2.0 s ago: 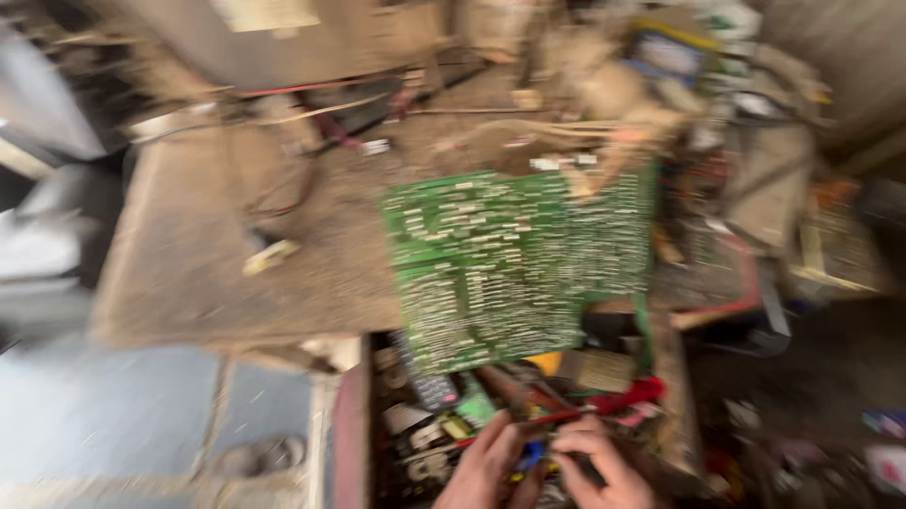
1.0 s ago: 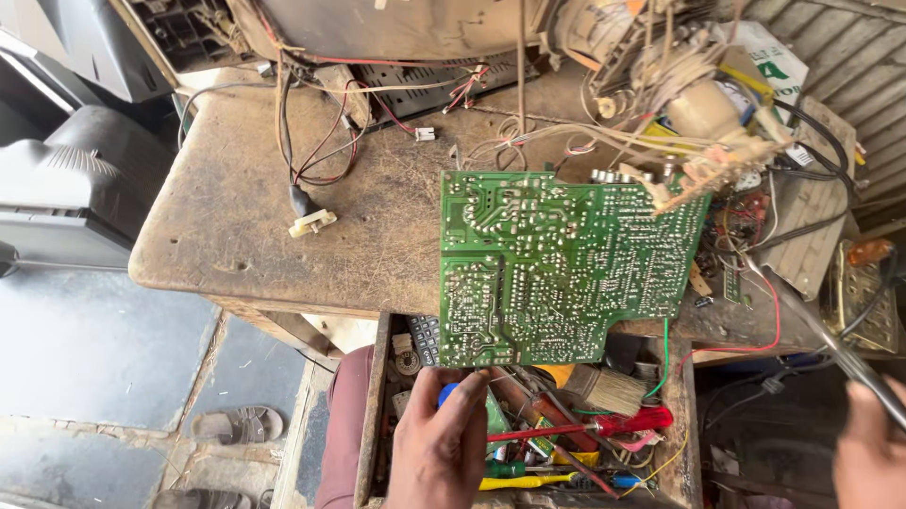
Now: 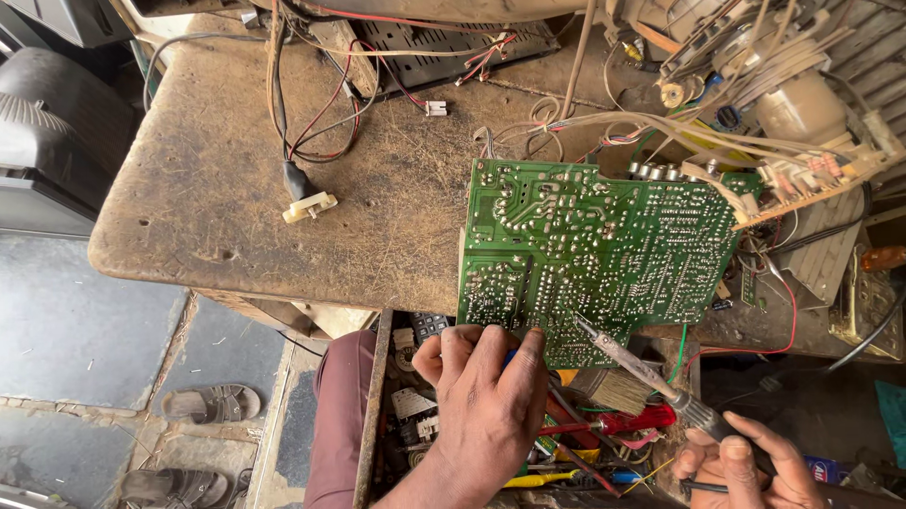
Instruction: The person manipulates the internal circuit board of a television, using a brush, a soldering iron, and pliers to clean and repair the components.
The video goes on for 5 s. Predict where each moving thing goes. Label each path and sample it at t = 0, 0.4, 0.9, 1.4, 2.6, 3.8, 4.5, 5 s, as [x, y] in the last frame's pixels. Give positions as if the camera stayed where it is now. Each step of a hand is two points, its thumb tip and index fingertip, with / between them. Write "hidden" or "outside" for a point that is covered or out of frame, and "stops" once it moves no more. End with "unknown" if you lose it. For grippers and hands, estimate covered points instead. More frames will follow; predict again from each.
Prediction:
soldering iron: [679, 400] [678, 399] [679, 392] [679, 394] [673, 396] [664, 393] [657, 396] [652, 395]
small blue solder wire spool: [510, 359] [520, 350] [524, 345] [530, 344] [524, 345] hidden hidden hidden
left hand: [537, 371]/[537, 325] [544, 369]/[544, 320] [547, 366]/[547, 319] [551, 372]/[552, 315] [548, 368]/[551, 315] [553, 360]/[554, 325] stops
right hand: [734, 453]/[727, 421] [732, 449]/[728, 418] [725, 440]/[722, 409] [723, 445]/[717, 411] [718, 447]/[707, 412] [706, 428]/[703, 407] [687, 429]/[689, 407] [679, 427]/[682, 408]

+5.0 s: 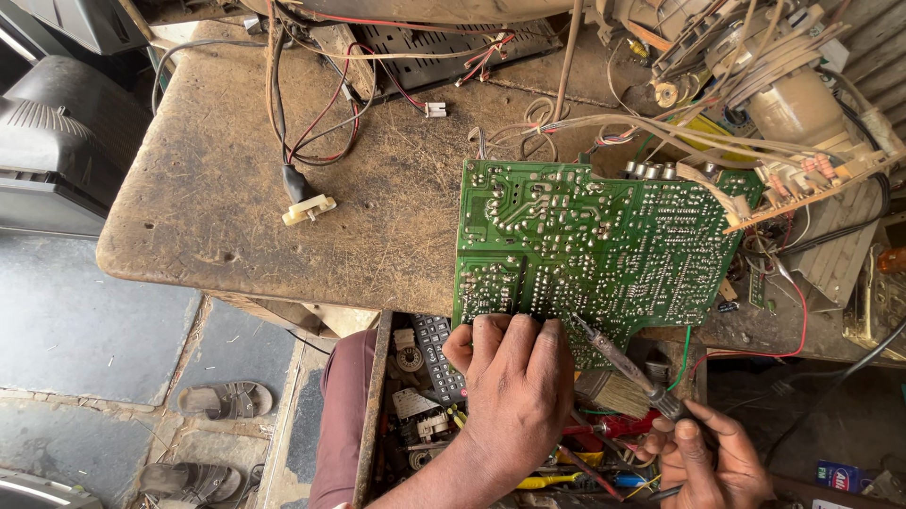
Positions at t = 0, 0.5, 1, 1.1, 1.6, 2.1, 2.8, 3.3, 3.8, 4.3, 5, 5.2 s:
soldering iron: [658, 394] [656, 397] [655, 396] [654, 395] [652, 396] [874, 429] [818, 335] [807, 336] stops
small blue solder wire spool: hidden hidden hidden hidden hidden hidden [454, 444] [400, 425] [434, 431] [474, 463] [478, 447] [481, 449]
paintbrush with orange handle: [595, 383] [595, 383] [595, 383] [595, 383] [595, 383] [595, 383] [595, 383] [595, 383] [595, 383] [587, 380] [547, 388] [561, 402]
left hand: [558, 361]/[556, 322] [559, 357]/[557, 318] [560, 354]/[561, 322] [556, 358]/[556, 323] [529, 407]/[525, 385] [485, 432]/[485, 413] [468, 436]/[470, 417] [425, 414]/[412, 381] [442, 443]/[436, 387] [471, 476]/[485, 429] [476, 466]/[484, 422] [478, 465]/[488, 423]
right hand: [686, 427]/[689, 408] [684, 429]/[687, 409] [683, 429]/[687, 408] [682, 428]/[685, 408] [689, 434]/[687, 411] outside [833, 373]/[846, 363] [577, 453]/[581, 431] [568, 439]/[565, 421] [577, 413]/[593, 379] [562, 351]/[569, 345] [560, 350]/[560, 358]

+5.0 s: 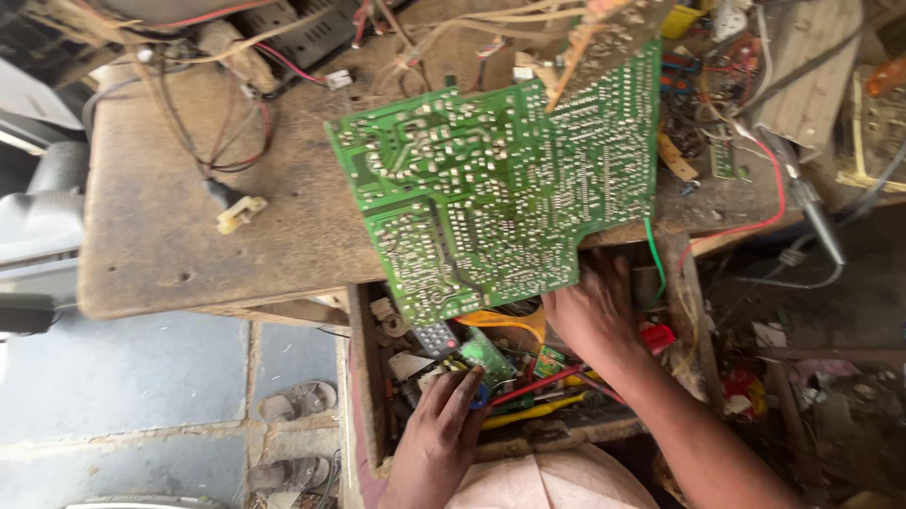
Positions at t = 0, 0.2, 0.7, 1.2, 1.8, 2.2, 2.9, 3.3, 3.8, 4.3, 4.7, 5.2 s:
small blue solder wire spool: [480, 394] [482, 395] [496, 385] [517, 382] [540, 379] stops
blue-handled pliers: hidden hidden [618, 346] [586, 367] [593, 387] stops
wire cutters with blue and orange handles: hidden hidden hidden [682, 91] [682, 91] [745, 97] [883, 111] [632, 355] [581, 362] [597, 265] [582, 260] [579, 260]
paintbrush with orange handle: [541, 324] [561, 339] stops
left hand: [483, 412]/[478, 370] [483, 410]/[481, 369] [493, 403]/[494, 359] [522, 385]/[539, 338] [507, 364]/[502, 337] [503, 364]/[497, 343] [505, 409]/[498, 385] [571, 422]/[567, 380] [537, 384]/[544, 367] [510, 387]/[501, 364] [495, 370]/[477, 338] [506, 342]/[478, 307]
right hand: [554, 285]/[560, 278] [556, 285]/[558, 293] [663, 351]/[629, 344] [628, 381]/[601, 360] [677, 310]/[676, 277] [650, 101]/[644, 67] [904, 91]/[893, 88] [608, 392]/[602, 359] [589, 361]/[564, 320] [623, 263]/[590, 227] [620, 269]/[575, 227] [623, 266]/[575, 228]

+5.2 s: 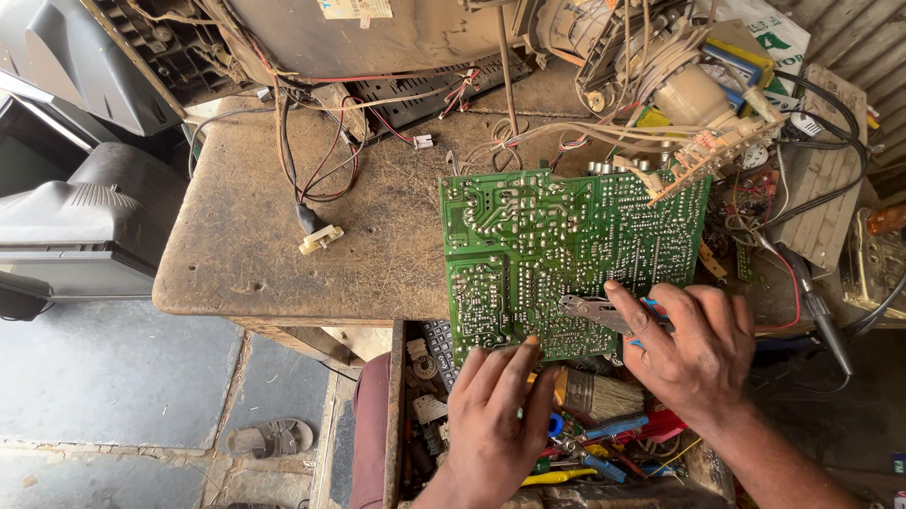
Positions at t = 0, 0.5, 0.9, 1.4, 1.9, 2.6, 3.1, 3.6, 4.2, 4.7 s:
wire cutters with blue and orange handles: [614, 314] [619, 314] [619, 309] [730, 330] [657, 380] [616, 309] [608, 307] [607, 309] [605, 303] [640, 422]
left hand: [552, 372]/[536, 336] [558, 342]/[576, 302] [557, 334]/[569, 294] [582, 468]/[559, 442] [592, 401]/[575, 370] [552, 332]/[541, 306] [558, 325]/[549, 297] [553, 331]/[556, 299] [548, 323]/[556, 293] [501, 405]/[495, 398]
right hand: [648, 326]/[614, 286] [641, 325]/[613, 282] [649, 316]/[627, 284] [699, 335]/[692, 313] [646, 403]/[627, 361] [651, 310]/[611, 281] [642, 306]/[601, 279] [643, 309]/[601, 280] [642, 300]/[604, 275] [651, 431]/[632, 394]

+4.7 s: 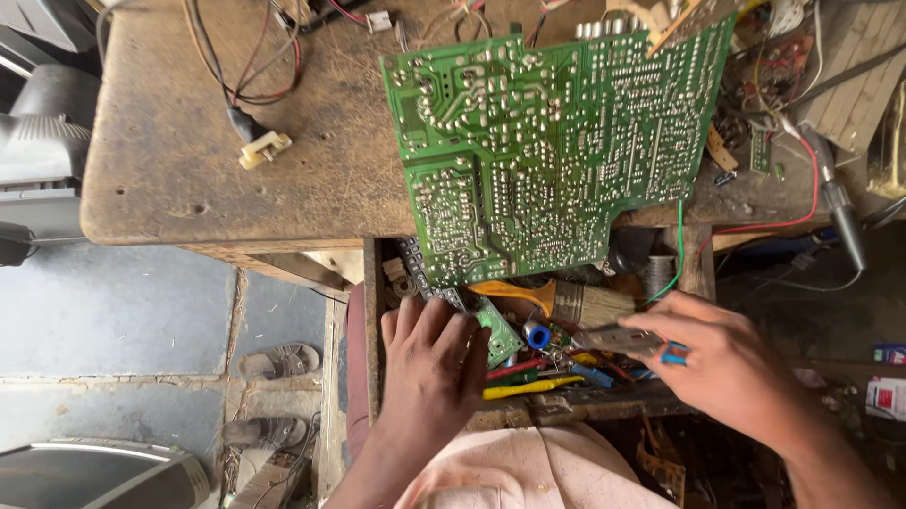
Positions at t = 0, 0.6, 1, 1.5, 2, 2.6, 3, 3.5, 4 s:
wire cutters with blue and orange handles: [637, 344] [610, 288] stops
yellow toothbrush: [532, 387] [532, 387] [529, 424] [642, 380] [577, 311] [595, 248] [583, 243] [607, 247] [559, 310]
left hand: [484, 336]/[476, 330] [450, 341]/[448, 318] [476, 357]/[469, 342] [528, 377]/[530, 361] [478, 320]/[439, 286] [456, 309]/[441, 290] [456, 310]/[442, 293] [455, 314]/[441, 294] [459, 310]/[446, 289]
right hand: [649, 352]/[630, 315] [563, 399]/[560, 387] [550, 420]/[557, 407] [669, 370]/[663, 355] [602, 338]/[602, 299] [595, 304]/[598, 272] [588, 301]/[588, 271] [600, 303]/[600, 271] [574, 331]/[579, 296]

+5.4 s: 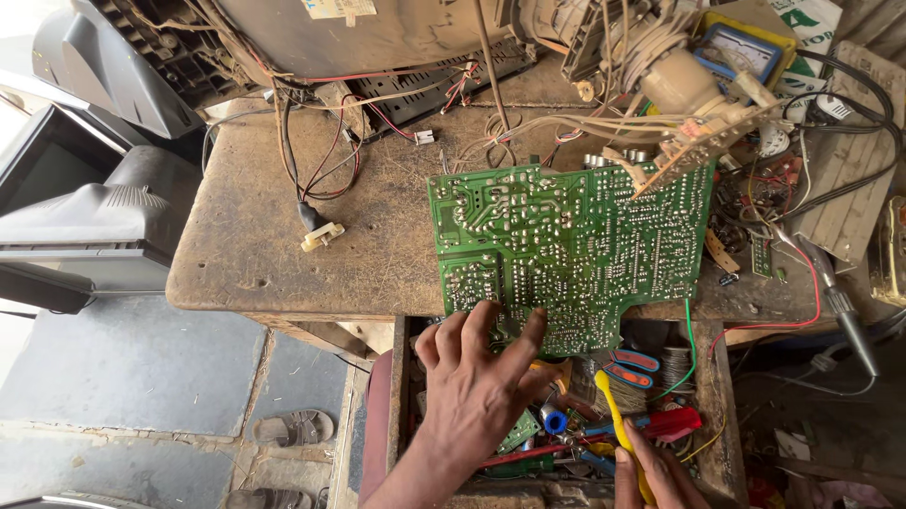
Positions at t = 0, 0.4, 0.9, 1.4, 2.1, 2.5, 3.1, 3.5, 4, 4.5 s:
yellow toothbrush: [620, 428] [621, 429] [625, 427] [621, 428] [622, 431] [618, 415] [594, 335] [627, 329] [630, 330] [560, 351]
left hand: [553, 376]/[537, 319] [552, 374]/[550, 315] [543, 365]/[542, 320] [546, 369]/[550, 314] [537, 364]/[542, 316] [528, 397]/[515, 359] [482, 406]/[444, 370] [481, 408]/[446, 372] [478, 409]/[445, 374] [479, 406]/[452, 378]
right hand: [622, 451]/[632, 421] [622, 451]/[632, 417] [628, 448]/[637, 417] [623, 450]/[632, 417] [624, 454]/[634, 423] [623, 437]/[631, 406] [609, 362]/[619, 332] [609, 376]/[611, 345] [606, 379]/[611, 351] [592, 381]/[591, 349]

